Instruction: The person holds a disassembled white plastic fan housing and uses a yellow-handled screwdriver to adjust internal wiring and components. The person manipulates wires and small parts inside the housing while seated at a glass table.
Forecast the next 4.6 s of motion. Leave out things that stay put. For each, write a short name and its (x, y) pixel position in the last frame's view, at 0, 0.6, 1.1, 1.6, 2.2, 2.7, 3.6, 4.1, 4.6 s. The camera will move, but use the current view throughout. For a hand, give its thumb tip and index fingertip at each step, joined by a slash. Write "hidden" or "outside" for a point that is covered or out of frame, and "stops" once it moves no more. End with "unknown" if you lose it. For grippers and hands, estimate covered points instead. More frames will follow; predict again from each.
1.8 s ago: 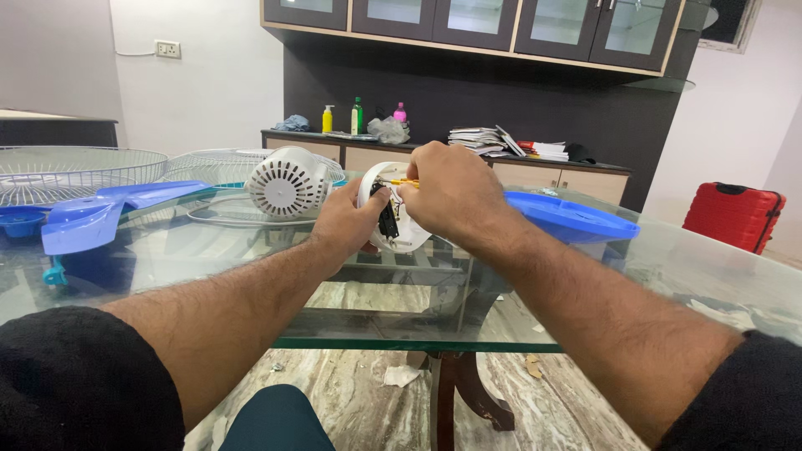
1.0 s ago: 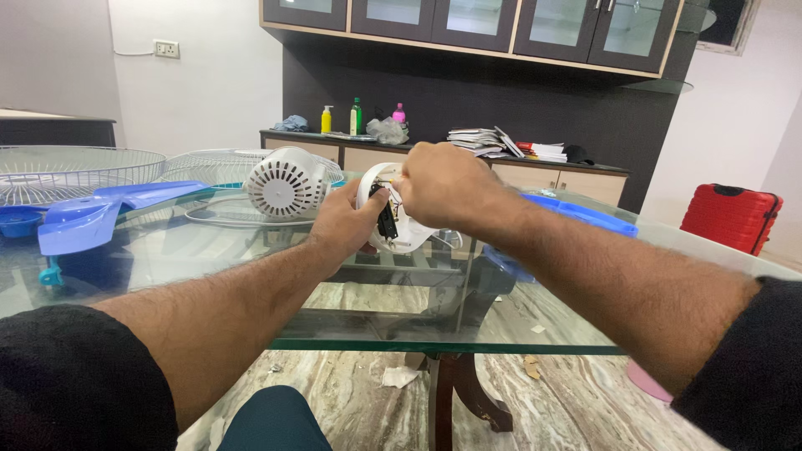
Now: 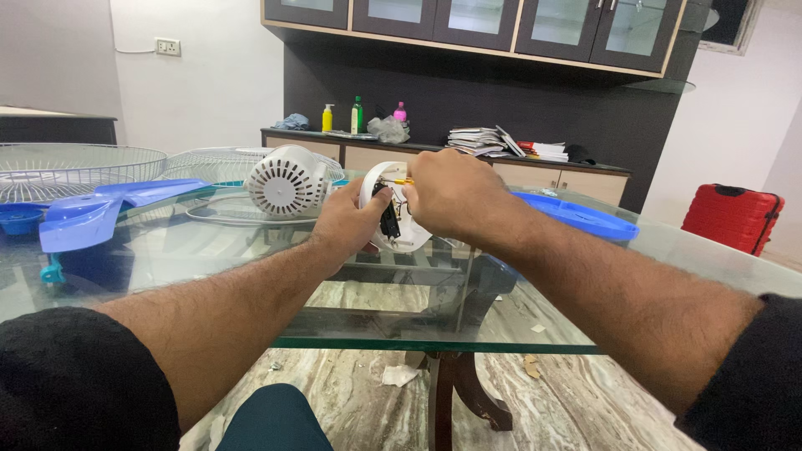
left hand: (386, 193)/(382, 195) (388, 192)/(383, 193) (388, 192)/(383, 193) (388, 193)/(383, 195) (388, 192)/(385, 196) (390, 193)/(385, 197) (391, 208)/(380, 193) stops
right hand: (409, 196)/(422, 193) (401, 194)/(410, 206) (406, 187)/(407, 206) (409, 193)/(418, 185) (400, 196)/(414, 191) (401, 193)/(405, 201) (399, 198)/(409, 189) (399, 191)/(406, 197) (395, 195)/(401, 203)

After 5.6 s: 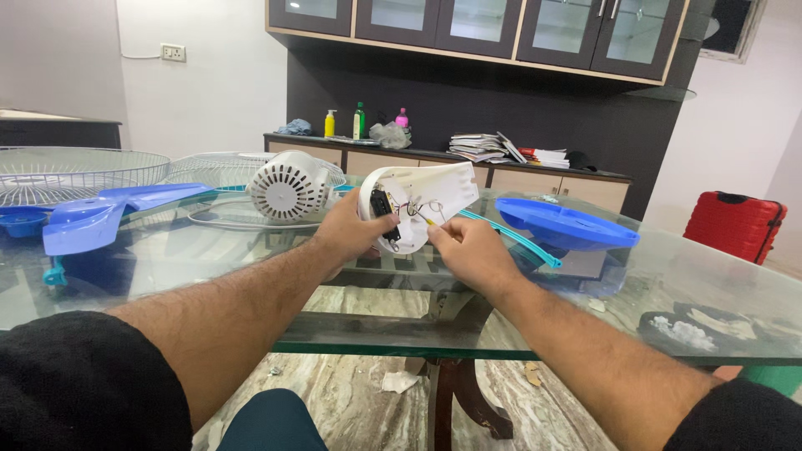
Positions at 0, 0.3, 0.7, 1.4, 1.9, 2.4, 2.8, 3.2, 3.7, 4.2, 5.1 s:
yellow-handled screwdriver: (432, 224) (423, 239) (417, 249) (420, 245) (418, 249) (422, 246) (421, 248) (419, 245) (416, 244) (410, 243) (408, 245)
left hand: (395, 220)/(382, 206) (393, 227)/(378, 198) (393, 226)/(380, 197) (395, 227)/(381, 195) (393, 227)/(384, 194) (395, 228)/(379, 185) (393, 231)/(378, 186) (391, 230)/(374, 185) (396, 227)/(382, 184) (389, 227)/(379, 187) (388, 227)/(375, 190)
right hand: (431, 228)/(436, 243) (426, 242)/(430, 260) (423, 252)/(437, 267) (428, 253)/(434, 259) (425, 253)/(436, 261) (428, 252)/(433, 250) (425, 259)/(430, 249) (425, 256)/(429, 251) (422, 249)/(425, 248) (414, 248)/(422, 253) (412, 243)/(414, 255)

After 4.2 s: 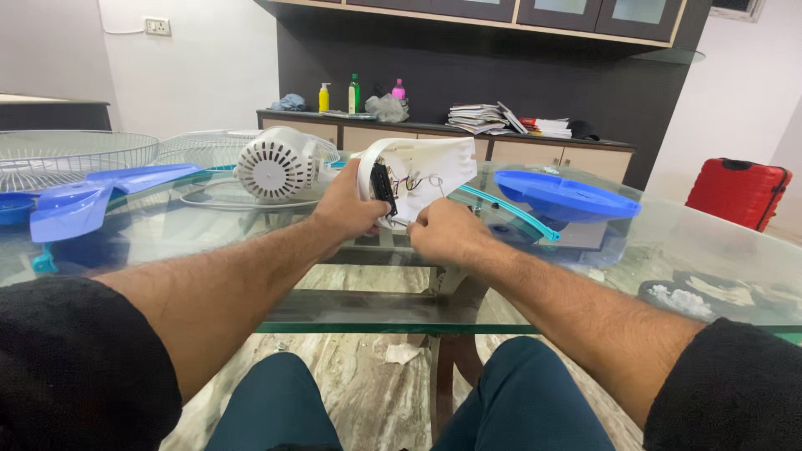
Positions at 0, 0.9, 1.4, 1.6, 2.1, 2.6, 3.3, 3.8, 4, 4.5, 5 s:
white plastic fan housing with motor: (397, 180) (392, 179) (393, 179) (393, 182) (383, 189) (385, 197) stops
yellow-handled screwdriver: (409, 224) (406, 226) (404, 223) (432, 198) (403, 189) (410, 205) (410, 193) (413, 195) (414, 195) (415, 195) (391, 163)
left hand: (387, 209)/(376, 169) (386, 209)/(371, 172) (384, 210)/(370, 173) (384, 205)/(377, 175) (375, 183)/(372, 175) (373, 189)/(369, 189) (376, 189)/(375, 184) (379, 190)/(376, 184) (378, 190)/(375, 184) (378, 189)/(374, 183) (381, 196)/(368, 181)
right hand: (412, 229)/(420, 235) (411, 225)/(412, 236) (415, 225)/(419, 234) (416, 199)/(421, 209) (405, 195)/(408, 184) (399, 205)/(397, 191) (406, 195)/(402, 189) (407, 195)/(403, 185) (408, 195)/(404, 186) (406, 196)/(404, 186) (388, 171)/(400, 164)

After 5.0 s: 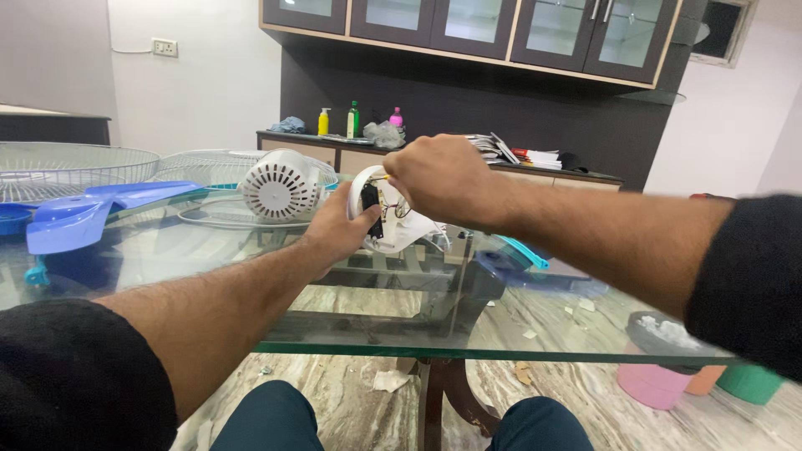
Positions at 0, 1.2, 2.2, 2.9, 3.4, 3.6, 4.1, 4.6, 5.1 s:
yellow-handled screwdriver: (390, 177) (397, 184) (384, 184) (385, 185) (410, 220) hidden hidden hidden hidden
left hand: (379, 209)/(366, 193) (374, 209)/(362, 197) (379, 216)/(363, 195) (379, 217)/(361, 192) (376, 211)/(363, 195) (371, 219)/(364, 195) stops
right hand: (387, 185)/(398, 178) (398, 183)/(386, 195) (394, 188)/(393, 190) (390, 185)/(388, 193) (410, 215)/(403, 223) (422, 220)/(418, 230) (419, 225)/(414, 237) stops

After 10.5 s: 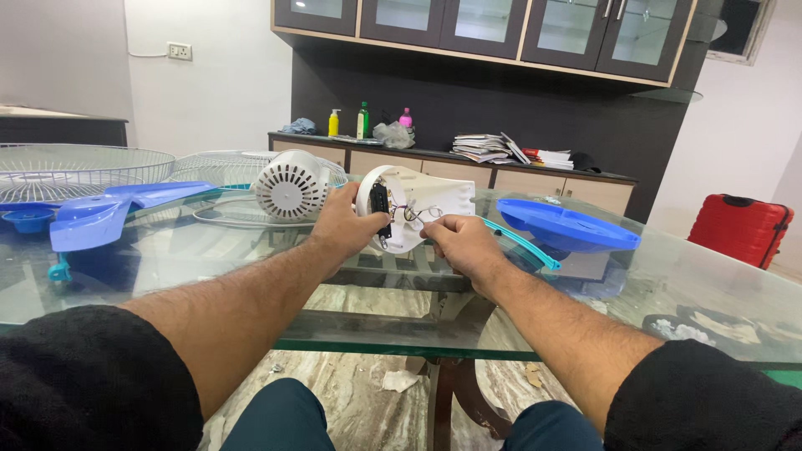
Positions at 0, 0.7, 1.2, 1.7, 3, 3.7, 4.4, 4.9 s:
yellow-handled screwdriver: hidden hidden hidden hidden hidden hidden (483, 205) (504, 202)
left hand: (386, 220)/(370, 197) (378, 209)/(366, 206) (381, 209)/(373, 209) (380, 208)/(372, 210) (382, 215)/(366, 199) (392, 207)/(370, 205) (408, 225)/(405, 183) (408, 239)/(411, 236)
right hand: (428, 228)/(421, 238) (430, 228)/(422, 239) (428, 227)/(422, 238) (428, 227)/(421, 237) (429, 227)/(422, 237) (428, 219)/(423, 233) (450, 214)/(470, 208) (469, 209)/(493, 193)

